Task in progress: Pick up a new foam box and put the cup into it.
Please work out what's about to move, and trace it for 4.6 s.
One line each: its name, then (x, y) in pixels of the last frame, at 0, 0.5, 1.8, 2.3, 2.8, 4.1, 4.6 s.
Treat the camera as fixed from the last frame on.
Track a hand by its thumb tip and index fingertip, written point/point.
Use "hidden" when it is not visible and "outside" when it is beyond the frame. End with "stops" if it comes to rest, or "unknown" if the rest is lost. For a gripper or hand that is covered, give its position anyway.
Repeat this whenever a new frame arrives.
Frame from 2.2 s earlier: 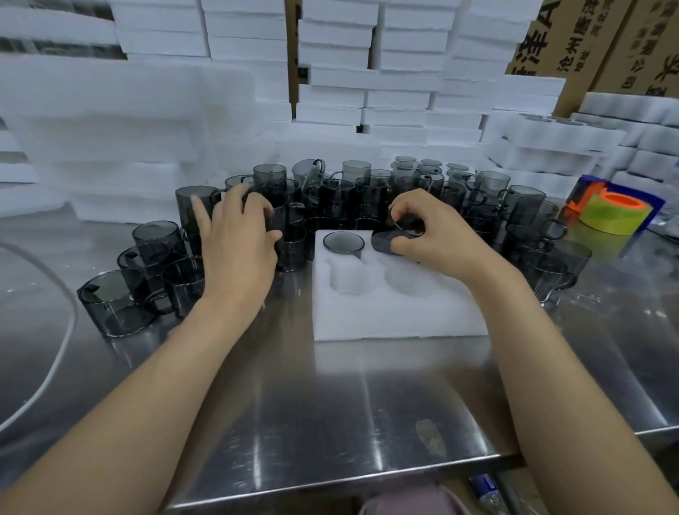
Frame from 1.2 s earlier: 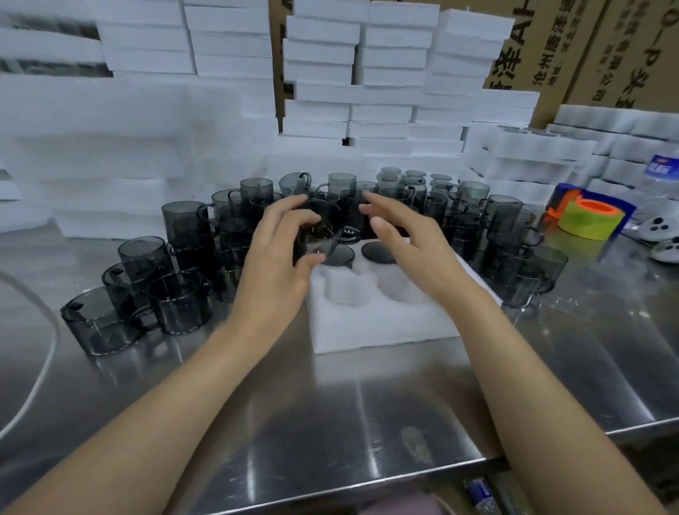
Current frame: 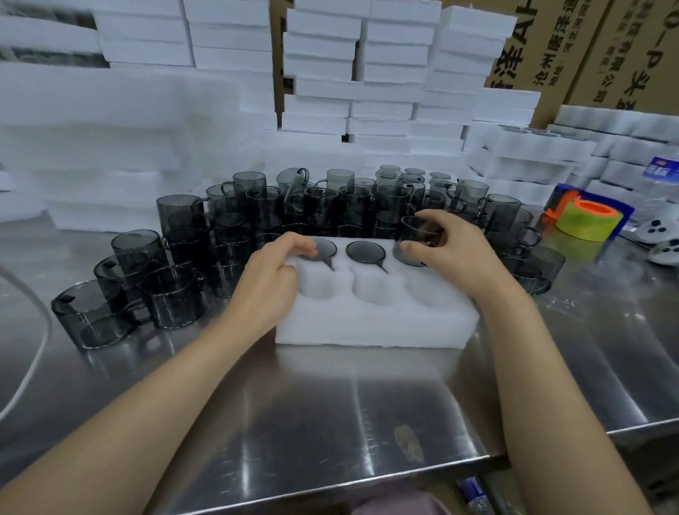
smoky glass cup: (418, 240) (411, 243) (413, 251) (409, 252) hidden (414, 253) (414, 253)
smoky glass cup: hidden hidden (230, 233) (255, 222) (317, 223) (317, 273) (317, 275)
left hand: (275, 275)/(315, 246) (274, 239)/(296, 224) (244, 247)/(230, 246) (254, 217)/(243, 217) (316, 235)/(310, 217) (338, 286)/(314, 252) (324, 292)/(311, 256)
right hand: (401, 242)/(412, 209) (398, 247)/(411, 202) (434, 266)/(395, 231) (396, 264)/(390, 244) (328, 233)/(321, 208) (324, 261)/(329, 272) (319, 266)/(334, 278)

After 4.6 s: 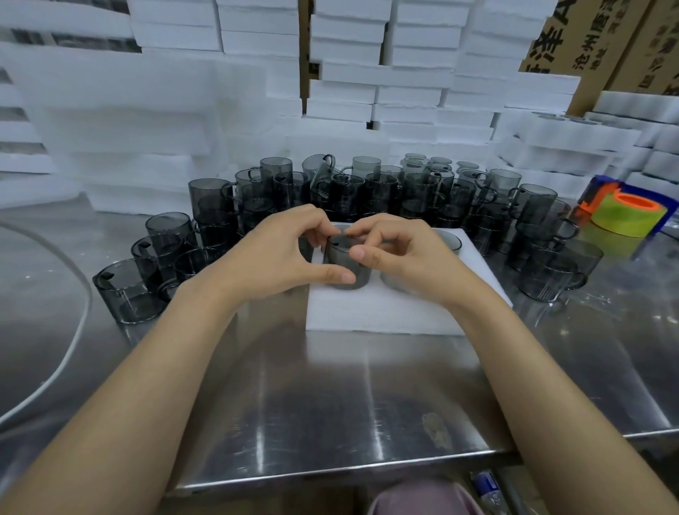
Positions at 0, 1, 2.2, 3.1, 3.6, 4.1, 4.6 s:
smoky glass cup: hidden (292, 245) (390, 231) (400, 267) (396, 271) (392, 277) (393, 270)
smoky glass cup: (195, 268) (195, 268) (195, 268) (195, 268) (242, 281) hidden hidden
smoky glass cup: (128, 292) (128, 292) (128, 292) (128, 292) (156, 283) (204, 276) (230, 261)
left hand: (354, 278)/(339, 242) (296, 247)/(290, 236) (339, 222)/(346, 193) (239, 236)/(162, 198) (259, 239)/(205, 230) (289, 227)/(243, 215) (303, 212)/(275, 190)
right hand: (349, 252)/(364, 264) (344, 281)/(363, 292) (373, 253)/(394, 199) (377, 268)/(362, 234) (378, 273)/(360, 240) (379, 255)/(359, 240) (378, 248)/(360, 236)

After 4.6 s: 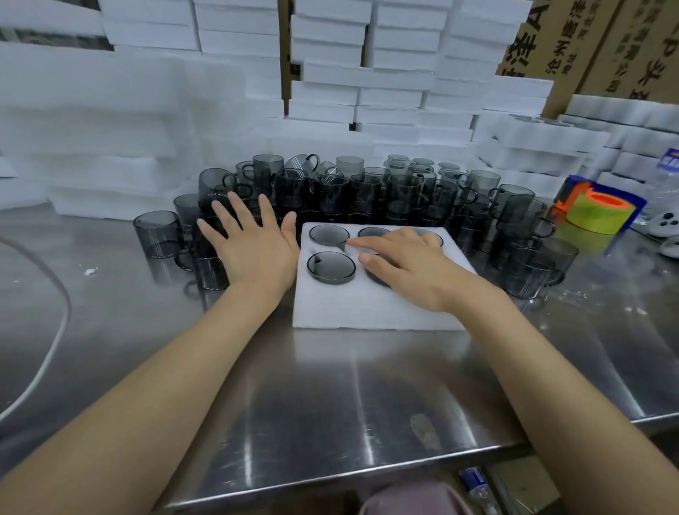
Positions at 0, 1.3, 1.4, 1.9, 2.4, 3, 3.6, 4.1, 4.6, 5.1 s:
white six-slot foam tray: (386, 289) (386, 289) (386, 289) (386, 289) (386, 289) (386, 289) (386, 289) (386, 289) (384, 272) (405, 246)
smoky glass cup: (329, 236) (329, 236) (329, 236) (329, 236) (329, 236) (329, 236) (329, 236) (329, 236) (330, 227) (356, 199)
smoky glass cup: (372, 234) (372, 234) (372, 234) (372, 234) (372, 234) (372, 234) (372, 234) (372, 234) (374, 232) (403, 209)
smoky glass cup: (431, 239) (431, 239) (431, 239) (431, 239) (431, 239) (431, 239) (431, 239) (430, 230) (430, 222) (461, 197)
smoky glass cup: (331, 268) (331, 268) (331, 268) hidden hidden hidden hidden hidden (331, 261) (363, 238)
smoky glass cup: (379, 272) (389, 263) (389, 263) (389, 263) (389, 263) (389, 263) (389, 263) (389, 263) (381, 261) (422, 242)
smoky glass cup: (217, 188) (218, 183) (222, 176) (370, 216) (383, 201) (412, 227) (440, 254) (429, 263) hidden hidden
left hand: (287, 215)/(257, 192) (235, 196)/(232, 170) (232, 183)/(230, 161) (382, 225)/(358, 211) (379, 240)/(359, 168) (412, 254)/(390, 220) (380, 245)/(386, 244) (380, 245)/(386, 245) (277, 208)/(299, 204) (295, 204)/(307, 179)
right hand: (363, 250)/(345, 239) (364, 235)/(351, 231) (363, 234)/(351, 230) (403, 216)/(381, 193) (389, 217)/(400, 177) (417, 197)/(405, 192) (442, 226)/(422, 230) (419, 244)/(399, 221) (365, 314)/(387, 288) (410, 283)/(422, 255)

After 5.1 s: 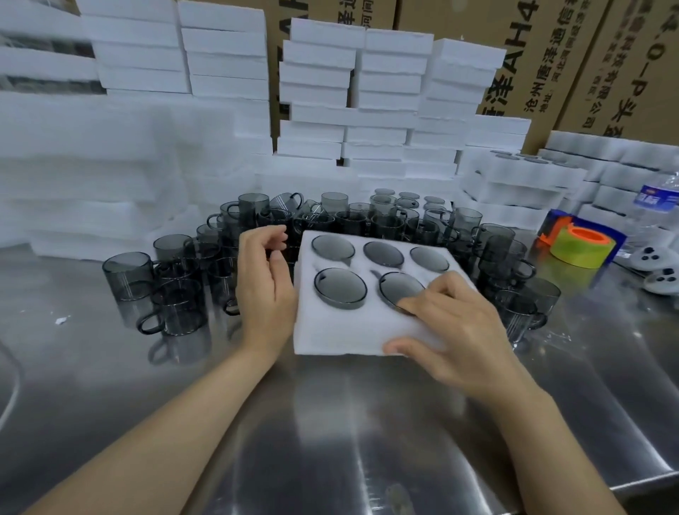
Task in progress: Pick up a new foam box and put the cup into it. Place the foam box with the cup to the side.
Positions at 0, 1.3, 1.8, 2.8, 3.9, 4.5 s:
white six-slot foam tray: (382, 297) (400, 186) (409, 189) stops
white six-slot foam tray: hidden hidden hidden hidden (236, 94) (372, 279)
smoky glass cup: (333, 248) (385, 168) (385, 169) (385, 169) hidden hidden
smoky glass cup: (383, 254) (408, 171) (410, 172) (410, 172) hidden hidden
smoky glass cup: (430, 259) hidden hidden (436, 183) hidden hidden
smoky glass cup: (341, 287) (380, 173) (382, 175) (382, 175) hidden hidden
smoky glass cup: (400, 291) (404, 177) (409, 178) (409, 178) hidden hidden
left hand: (272, 252)/(285, 228) (339, 290)/(355, 304) (335, 290)/(350, 303) (294, 281)/(293, 269) (280, 194)/(306, 144) (400, 332)/(437, 330)
right hand: (386, 336)/(400, 304) (405, 196)/(419, 193) (412, 169)/(407, 158) (338, 281)/(321, 287) (378, 258)/(353, 251) (438, 226)/(425, 235)

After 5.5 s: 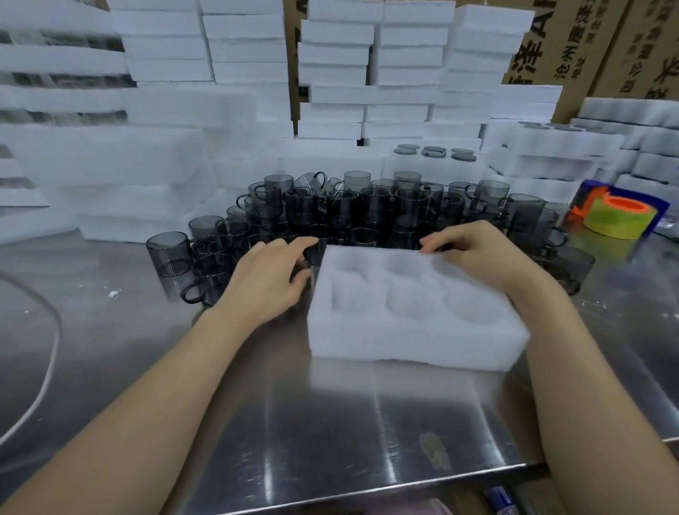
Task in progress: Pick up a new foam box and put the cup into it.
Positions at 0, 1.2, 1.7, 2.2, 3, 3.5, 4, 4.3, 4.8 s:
white six-slot foam tray: (414, 306) (400, 302) (404, 296) (394, 297) (389, 302) stops
smoky glass cup: hidden (315, 216) (342, 218) (404, 169) (342, 232) (337, 250) stops
smoky glass cup: (213, 280) (213, 280) (213, 280) (213, 280) (213, 280) (213, 280) (213, 280) (218, 280) (327, 224)
left hand: (308, 267)/(318, 234) (320, 237)/(325, 223) (351, 267)/(296, 207) (320, 284)/(340, 255) (324, 278)/(326, 227) (323, 275)/(326, 241) (276, 236)/(261, 235) (246, 283)/(249, 255) (327, 243)/(336, 215)
right hand: (448, 256)/(421, 254) (325, 252)/(318, 189) (349, 231)/(348, 200) (393, 160)/(419, 178) (359, 233)/(355, 238) (350, 248)/(339, 242) (350, 258)/(339, 248) (354, 250)/(339, 246) (346, 249)/(340, 206)

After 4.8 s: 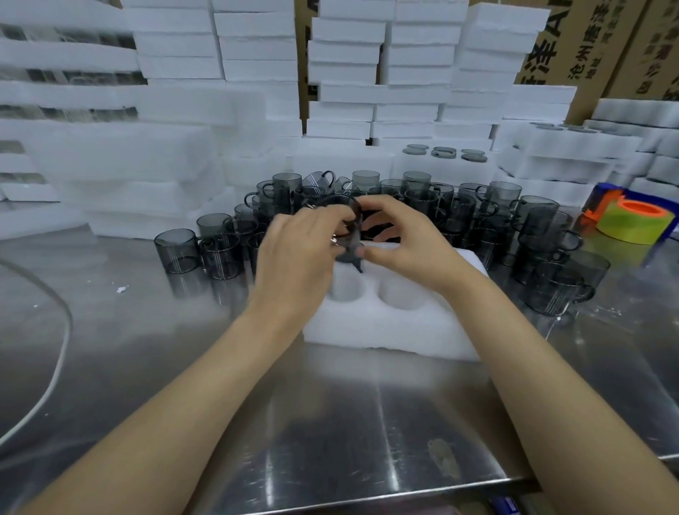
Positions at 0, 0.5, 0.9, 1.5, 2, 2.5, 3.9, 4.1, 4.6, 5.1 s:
smoky glass cup: (335, 223) (357, 220) (352, 206) (389, 235) (396, 246) (397, 249) (381, 256) stops
smoky glass cup: hidden hidden hidden hidden hidden (267, 222) (309, 208) (333, 206) (370, 231) (433, 205)
left hand: (336, 243)/(346, 214) (336, 247)/(333, 190) (355, 251)/(345, 235) (336, 237)/(339, 255) (333, 237)/(337, 251) (263, 221)/(277, 202) (290, 222)/(302, 211) (313, 222)/(327, 217) (349, 245)/(360, 208) (323, 242)/(351, 202)
right hand: (355, 249)/(349, 205) (361, 252)/(358, 195) (365, 219)/(362, 197) (383, 226)/(382, 203) (393, 228)/(380, 217) (397, 236)/(385, 214) (386, 281)/(358, 262) (379, 241)/(371, 191) (362, 262)/(368, 198) (446, 190)/(426, 191)

